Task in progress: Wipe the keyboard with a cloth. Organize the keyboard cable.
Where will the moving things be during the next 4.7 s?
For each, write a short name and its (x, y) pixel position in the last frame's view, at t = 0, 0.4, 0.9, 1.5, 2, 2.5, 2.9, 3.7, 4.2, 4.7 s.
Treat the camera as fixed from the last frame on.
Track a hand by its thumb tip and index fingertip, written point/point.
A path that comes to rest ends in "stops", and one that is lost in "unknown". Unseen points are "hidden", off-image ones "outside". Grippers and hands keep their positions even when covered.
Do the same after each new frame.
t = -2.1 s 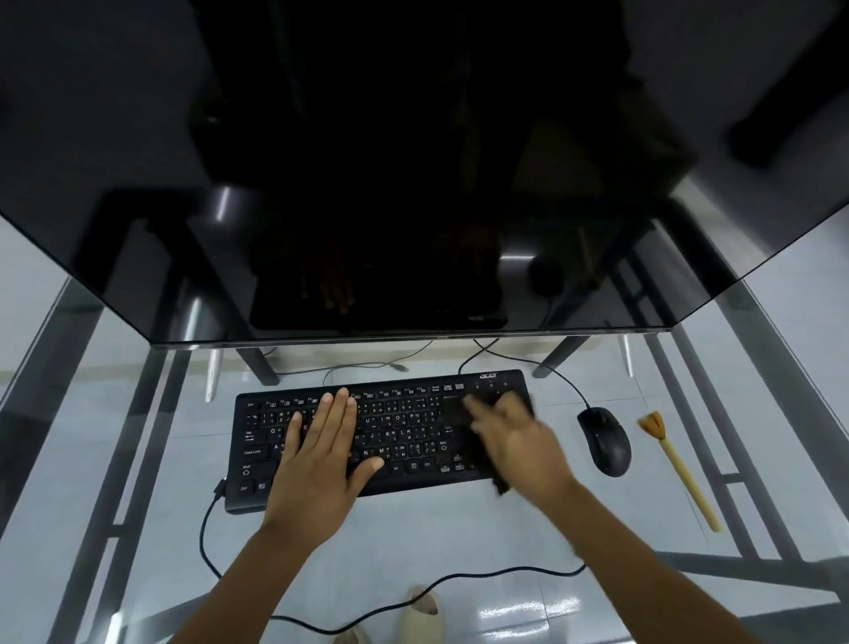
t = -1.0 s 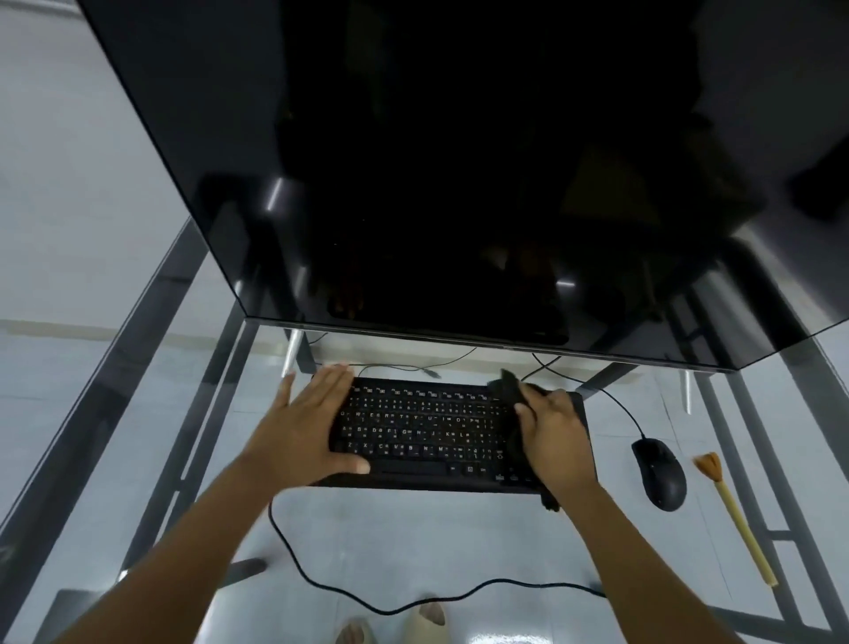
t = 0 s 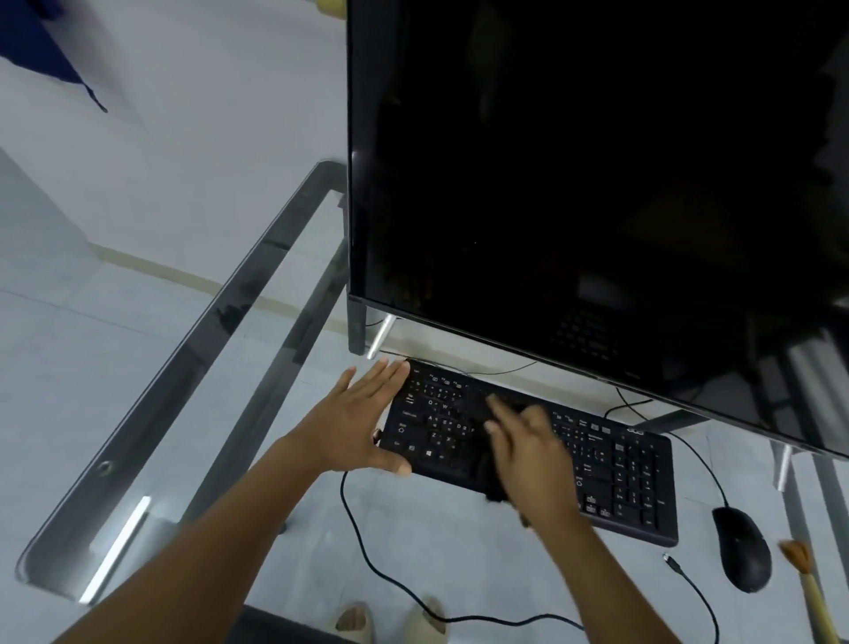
black cloth: (480, 441) (420, 439) (451, 424) (503, 451) (626, 487) outside outside outside stops
left hand: (416, 471)/(406, 361) (413, 460)/(405, 367) (412, 463)/(404, 368) (413, 468)/(401, 366) (669, 457)/(660, 457) outside outside (780, 528)/(750, 468) (517, 430)/(488, 382) (410, 412)/(389, 418)
right hand: (494, 423)/(494, 396) (428, 443)/(423, 405) (465, 427)/(460, 387) (510, 475)/(513, 430) (658, 454)/(656, 415) outside outside (819, 547)/(820, 519) (684, 484)/(681, 451) (638, 498)/(649, 501)

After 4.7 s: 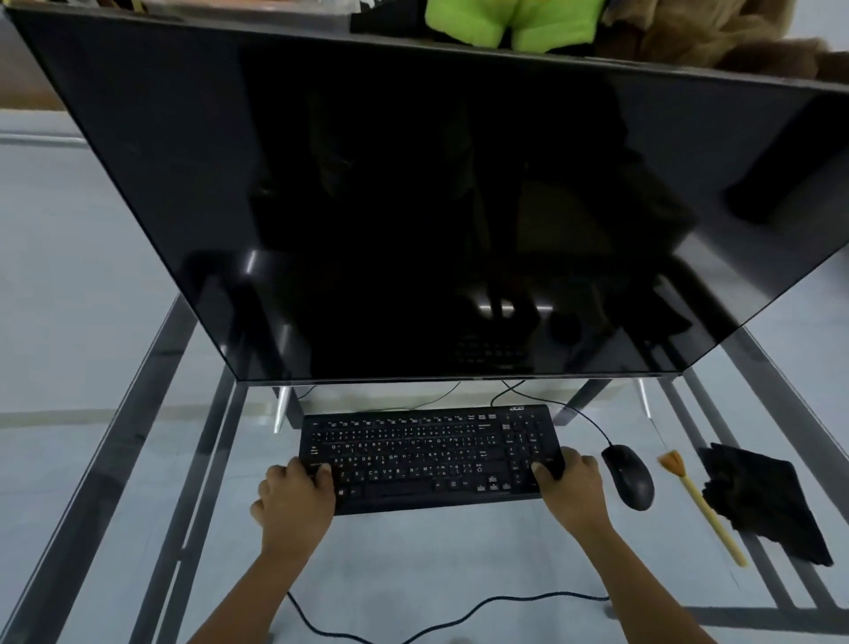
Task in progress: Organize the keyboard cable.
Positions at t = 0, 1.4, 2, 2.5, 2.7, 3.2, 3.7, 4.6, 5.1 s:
black keyboard: (430, 458) (416, 414) (427, 409) (427, 409) (439, 407) (454, 427) stops
black computer mouse: (629, 477) (624, 471) (623, 398) stops
black USB cable: (458, 620) (458, 620) (458, 620) (458, 620) (458, 620) (449, 615) (467, 546) outside outside
left hand: (320, 466)/(304, 479) (488, 455)/(465, 425) (514, 444)/(495, 409) (501, 437)/(483, 405) (455, 442)/(444, 406) (290, 517)/(284, 501) (384, 354)/(374, 336) unknown
right hand: (537, 466)/(549, 464) (626, 509)/(628, 465) (617, 418)/(617, 388) (586, 420)/(592, 390) (515, 421)/(513, 388) (382, 483)/(366, 452) (388, 425)/(375, 414) outside/(699, 25) (628, 22)/(591, 52)

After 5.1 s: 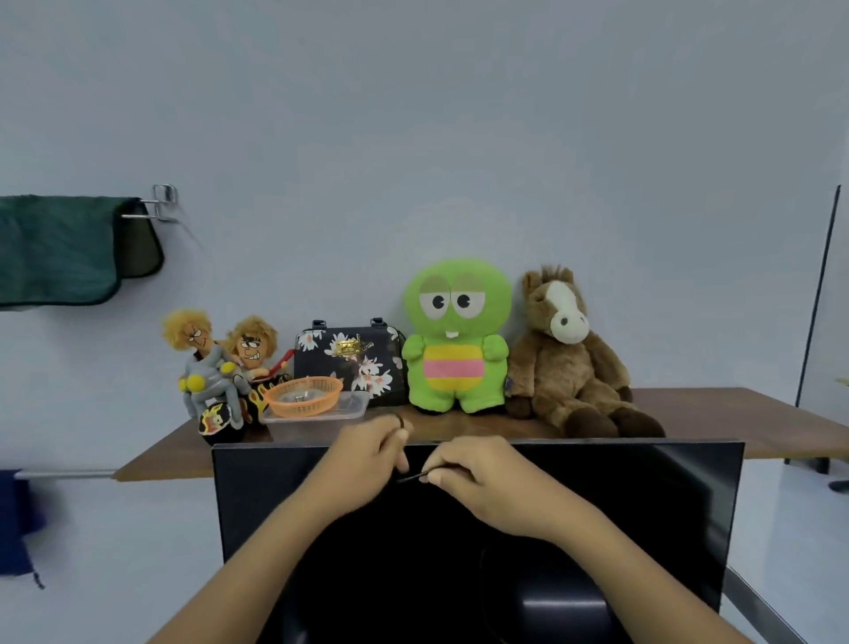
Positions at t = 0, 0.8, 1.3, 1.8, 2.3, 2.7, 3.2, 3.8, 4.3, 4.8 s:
black USB cable: (411, 475) (405, 461) (430, 422) (428, 438) (433, 449) (426, 454) (440, 473) (441, 513) (502, 608) outside
left hand: (403, 426)/(410, 449) (418, 409)/(398, 451) (440, 390)/(443, 432) (414, 401)/(430, 426) (419, 410)/(421, 453) (382, 418)/(397, 442) (404, 433)/(421, 464) (410, 469)/(430, 496) (469, 564)/(486, 585) outside
right hand: (429, 472)/(422, 478) (401, 465)/(401, 473) (430, 431)/(429, 445) (446, 437)/(453, 462) (446, 433)/(446, 447) (460, 465)/(456, 476) (460, 449)/(436, 452) (460, 527)/(446, 524) outside/(547, 609) outside

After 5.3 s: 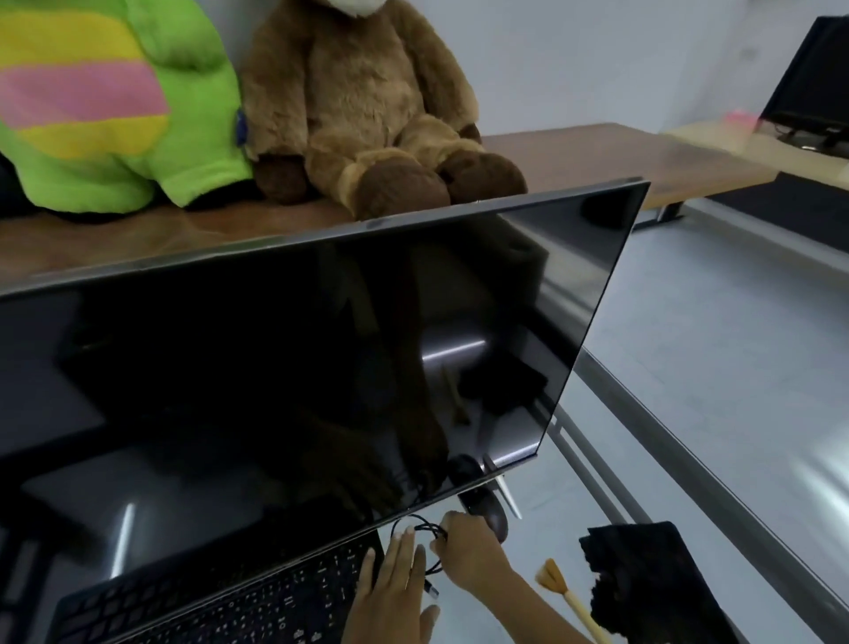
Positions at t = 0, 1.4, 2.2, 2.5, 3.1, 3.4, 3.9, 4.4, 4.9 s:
black cloth: (650, 584) (650, 584) (650, 584) (650, 584) (638, 581) (659, 588) outside (671, 118) (624, 175)
black USB cable: (419, 542) (420, 533) (421, 519) (409, 523) (409, 523) (409, 523) (409, 523) hidden hidden
small brush with yellow handle: (580, 607) (580, 607) (580, 607) (580, 607) outside (624, 640) (832, 361) (616, 115) (590, 175)
left hand: (438, 618)/(419, 575) (421, 621)/(400, 585) (440, 571)/(419, 518) (511, 581)/(490, 516) (601, 596)/(572, 579) (601, 571)/(584, 547) (792, 304)/(769, 309) (567, 93)/(564, 119) (549, 166)/(544, 187)
right hand: (430, 530)/(441, 535) (436, 574)/(427, 563) (455, 558)/(431, 531) (559, 572)/(552, 526) (660, 590)/(655, 539) (660, 566)/(672, 558) outside (684, 32)/(658, 70) (626, 133)/(634, 112)

